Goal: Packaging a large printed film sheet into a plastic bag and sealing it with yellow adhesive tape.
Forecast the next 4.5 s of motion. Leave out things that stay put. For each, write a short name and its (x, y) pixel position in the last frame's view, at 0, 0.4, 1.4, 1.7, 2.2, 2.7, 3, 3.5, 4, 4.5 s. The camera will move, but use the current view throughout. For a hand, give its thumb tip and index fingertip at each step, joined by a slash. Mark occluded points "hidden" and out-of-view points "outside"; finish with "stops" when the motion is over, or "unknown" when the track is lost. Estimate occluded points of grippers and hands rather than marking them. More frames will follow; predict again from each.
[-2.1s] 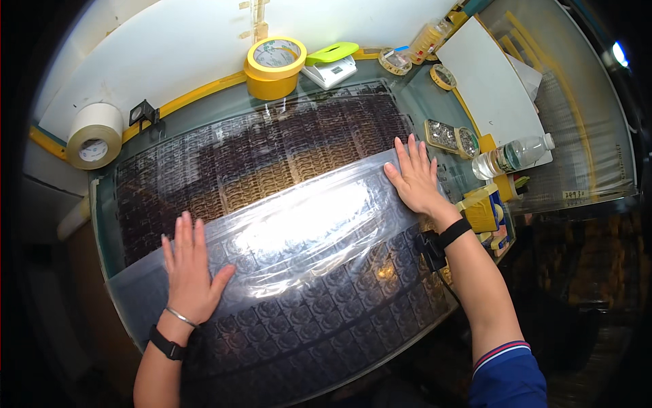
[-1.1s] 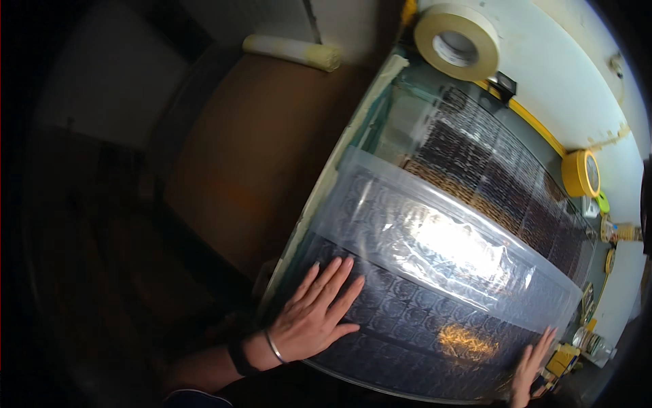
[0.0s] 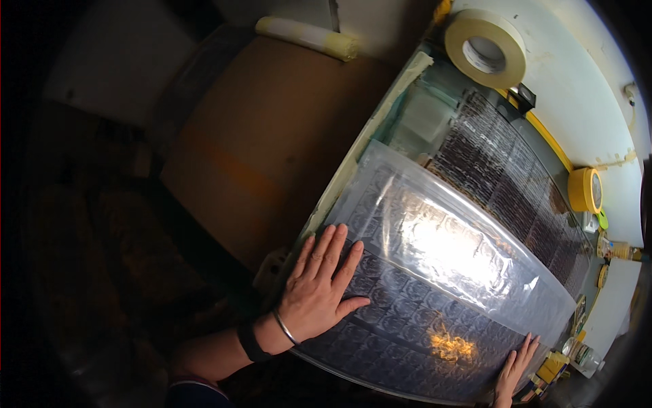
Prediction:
left hand: (365, 302)/(358, 246) (427, 350)/(447, 300) (432, 345)/(458, 302) (437, 342)/(461, 303) unknown
right hand: (516, 351)/(531, 335) (509, 351)/(524, 334) (545, 317)/(561, 301) (543, 310)/(557, 295) (543, 308)/(558, 294) (558, 364)/(563, 361) (539, 391)/(540, 389) (540, 389)/(540, 389) (524, 397)/(528, 395) (499, 334)/(500, 332)

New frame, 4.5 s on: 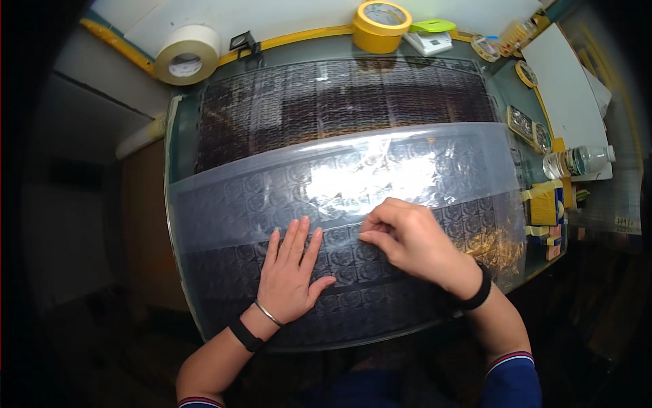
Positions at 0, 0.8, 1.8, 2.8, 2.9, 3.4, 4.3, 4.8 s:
wide yellow tape roll: (378, 37) (378, 37) (377, 31) (369, 27) (383, 25) (317, 390) outside outside
narrow yellow tape roll: (383, 15) (383, 15) (383, 11) (304, 43) stops
right hand: (374, 234)/(375, 231) (338, 231)/(342, 227) (394, 40)/(393, 25) (371, 42)/(371, 27) (386, 44)/(394, 34) outside/(329, 388) outside outside

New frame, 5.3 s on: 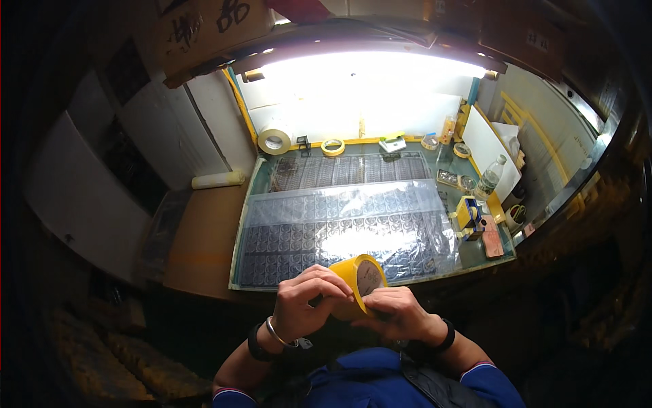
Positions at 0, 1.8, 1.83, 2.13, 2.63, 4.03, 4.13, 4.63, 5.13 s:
wide yellow tape roll: (360, 284) (340, 284) (340, 286) (348, 277) (356, 282) (365, 291) (405, 277) (480, 259) (480, 264)
long yellow tape strip: hidden hidden hidden hidden hidden (335, 280) (342, 282) (339, 293) (347, 290)
left hand: (344, 294)/(343, 295) (331, 274)/(331, 269) (327, 275)/(327, 270) (340, 291)/(338, 289) (344, 281)/(346, 266) (318, 272)/(319, 273) (289, 274)/(291, 276) (236, 291)/(238, 296) (241, 287)/(241, 288)
right hand: (359, 325)/(362, 307) (362, 310)/(356, 294) (357, 311)/(352, 295) (362, 301)/(359, 284) (360, 312)/(358, 292) (362, 306)/(359, 286) (404, 298)/(401, 274) (467, 274)/(475, 264) (464, 278)/(472, 268)

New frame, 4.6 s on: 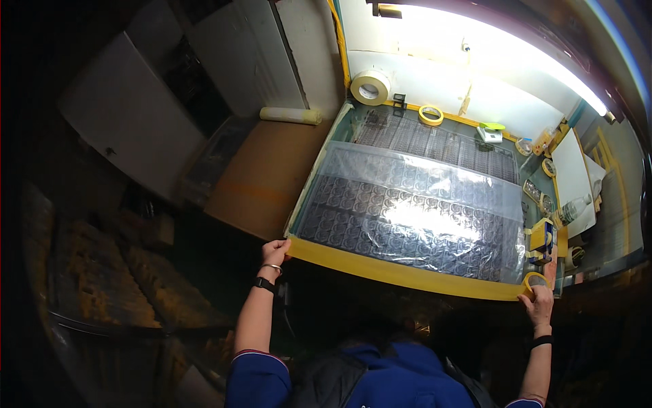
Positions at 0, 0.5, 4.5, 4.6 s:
wide yellow tape roll: (535, 287) (533, 292) (428, 254) (428, 254)
long yellow tape strip: (402, 275) (410, 274) hidden (276, 337)
right hand: (521, 298)/(532, 291) (517, 301)/(528, 294) (417, 319)/(406, 314) (416, 315)/(405, 311)

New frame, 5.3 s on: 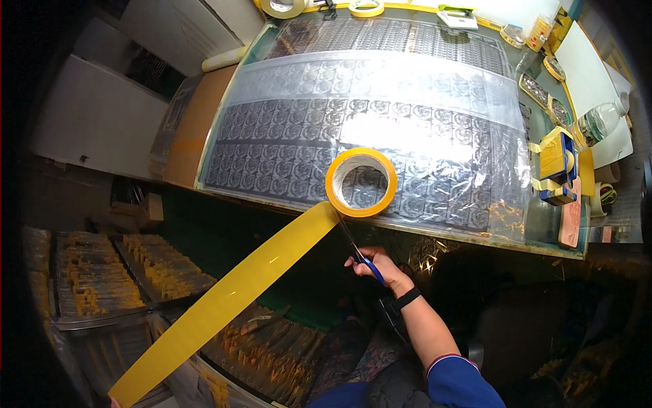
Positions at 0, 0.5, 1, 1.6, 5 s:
wide yellow tape roll: (361, 183) (361, 183) (361, 183) (361, 183) (591, 222)
blue-handled scissors: (361, 255) (361, 256) (360, 254) (359, 248) (570, 231)
right hand: (352, 271)/(348, 265) (350, 272)/(350, 267) (354, 275)/(346, 258) (345, 263)/(344, 251) (576, 238)/(584, 239)

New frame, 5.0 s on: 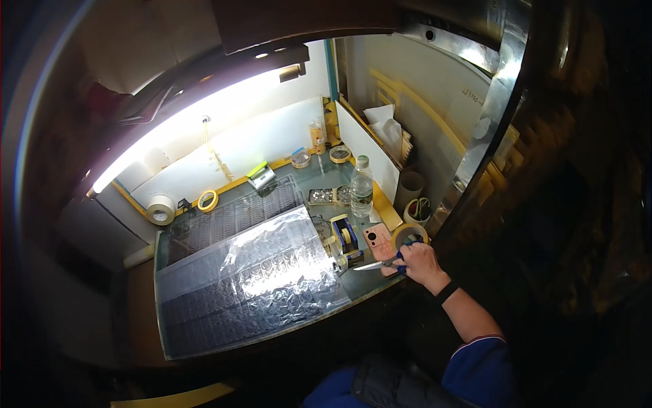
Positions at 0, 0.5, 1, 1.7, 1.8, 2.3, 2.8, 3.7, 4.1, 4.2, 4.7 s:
wide yellow tape roll: (410, 239) (429, 258) (411, 249) (403, 262) hidden hidden hidden hidden hidden hidden hidden
long yellow tape strip: hidden hidden hidden (141, 405) outside hidden (73, 321) (197, 332) (201, 325) (206, 319) (216, 309)
blue-handled scissors: (388, 263) (408, 279) (400, 268) hidden hidden hidden hidden hidden hidden hidden hidden
right hand: (399, 262)/(406, 257) (429, 276)/(426, 271) (417, 266)/(416, 262) (382, 244)/(385, 224) (283, 263)/(272, 238) unknown

